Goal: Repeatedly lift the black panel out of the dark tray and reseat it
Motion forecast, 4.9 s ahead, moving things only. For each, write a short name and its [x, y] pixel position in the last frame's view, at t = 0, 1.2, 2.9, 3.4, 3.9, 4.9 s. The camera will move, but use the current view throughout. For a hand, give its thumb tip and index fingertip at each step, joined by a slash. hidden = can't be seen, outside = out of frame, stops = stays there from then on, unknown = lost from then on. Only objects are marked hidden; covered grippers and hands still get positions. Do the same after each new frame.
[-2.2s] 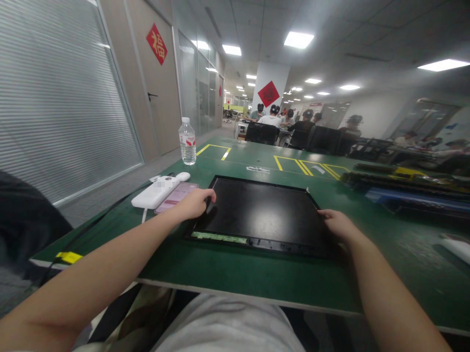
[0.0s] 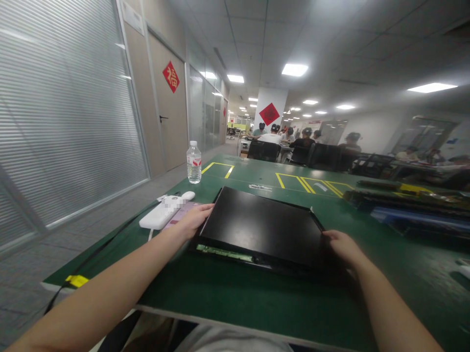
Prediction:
black flat panel: [265, 225] [266, 224] hidden [349, 224] [346, 221] [345, 220]
left hand: [222, 212]/[221, 205] [225, 217]/[220, 207] [226, 233]/[230, 224] stops

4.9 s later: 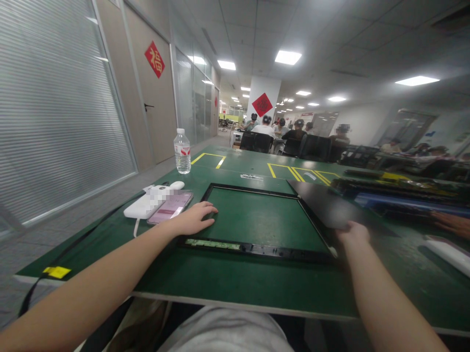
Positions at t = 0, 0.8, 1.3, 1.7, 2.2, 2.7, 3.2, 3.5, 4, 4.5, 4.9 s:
black flat panel: [331, 205] [330, 205] [325, 202] [324, 200] [298, 196] [278, 201] [256, 196] [245, 196] [245, 198] [251, 205] [252, 207]
left hand: [215, 220]/[218, 214] [215, 220]/[218, 214] [215, 220]/[219, 214] [216, 217]/[220, 206] [212, 196]/[209, 185] [209, 193]/[213, 196] [200, 185]/[207, 177] [193, 184]/[199, 176] [197, 188]/[204, 178] [208, 198]/[213, 187] [209, 199]/[210, 191]
right hand: [344, 222]/[351, 218] [340, 221]/[346, 217] [344, 213]/[351, 210] [349, 208]/[353, 206] [350, 207]/[348, 201] [341, 207]/[340, 202] [321, 205]/[314, 205] [315, 210]/[308, 210] [318, 212]/[311, 210] [320, 212]/[318, 211] [319, 213]/[318, 213]

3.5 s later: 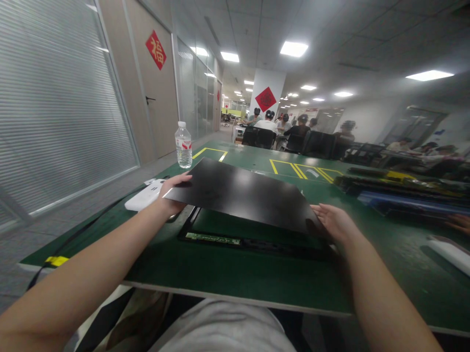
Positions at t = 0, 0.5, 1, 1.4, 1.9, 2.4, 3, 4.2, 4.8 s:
black flat panel: [246, 192] [246, 193] [252, 201] [253, 203] [255, 203] [255, 204] stops
left hand: [194, 178]/[201, 170] [198, 183]/[205, 172] [209, 193]/[215, 182] [210, 194]/[211, 186] [212, 196]/[211, 187] [213, 195]/[215, 187] [213, 201]/[213, 190] stops
right hand: [317, 207]/[309, 207] [320, 209]/[312, 207] [322, 210]/[320, 209] [321, 210]/[320, 210] [321, 211]/[321, 211] [319, 214]/[317, 215] stops

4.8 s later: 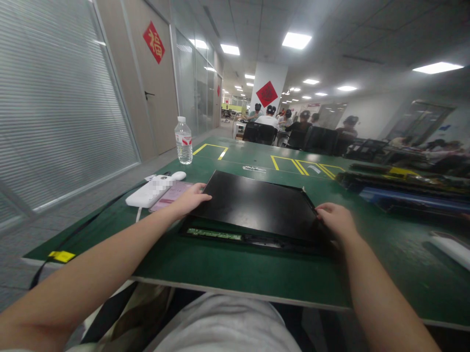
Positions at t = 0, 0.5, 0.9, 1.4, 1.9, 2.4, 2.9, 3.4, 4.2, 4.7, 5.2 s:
left hand: [213, 198]/[213, 188] [213, 197]/[212, 187] [213, 197]/[212, 187] [212, 198]/[212, 186] [213, 199]/[215, 188] [214, 192]/[214, 185] [211, 195]/[211, 187] [211, 200]/[212, 195] [210, 202]/[210, 195] [212, 203]/[212, 189] [212, 224]/[221, 206]
right hand: [320, 212]/[315, 212] [320, 212]/[316, 212] [320, 212]/[316, 212] [318, 215]/[314, 214] [322, 223]/[312, 215] stops

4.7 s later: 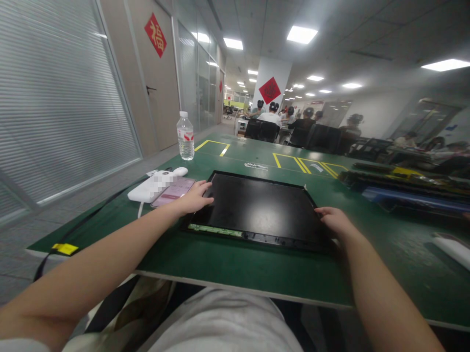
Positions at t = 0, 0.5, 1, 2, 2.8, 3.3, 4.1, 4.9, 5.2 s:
left hand: [213, 200]/[213, 185] [213, 220]/[223, 202] [209, 224]/[226, 203] [216, 202]/[218, 195] [198, 198]/[214, 197] [199, 200]/[212, 201] [198, 199]/[213, 192] [210, 190]/[211, 178] [214, 191]/[209, 179]

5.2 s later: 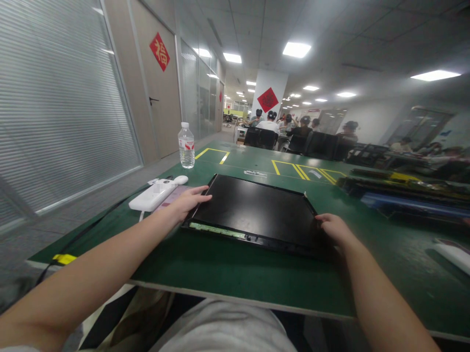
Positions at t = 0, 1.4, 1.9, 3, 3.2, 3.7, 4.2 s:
black flat panel: [259, 208] [257, 210] [255, 210] [261, 199] [263, 192] [284, 200] [335, 206]
left hand: [214, 198]/[209, 187] [215, 201]/[215, 190] [215, 202]/[213, 192] [216, 191]/[215, 173] [210, 186]/[210, 171] [214, 189]/[215, 184] [217, 213]/[219, 207]
right hand: [322, 228]/[313, 220] [322, 228]/[311, 219] [320, 228]/[311, 219] [315, 211]/[313, 214] [324, 204]/[319, 200] unknown

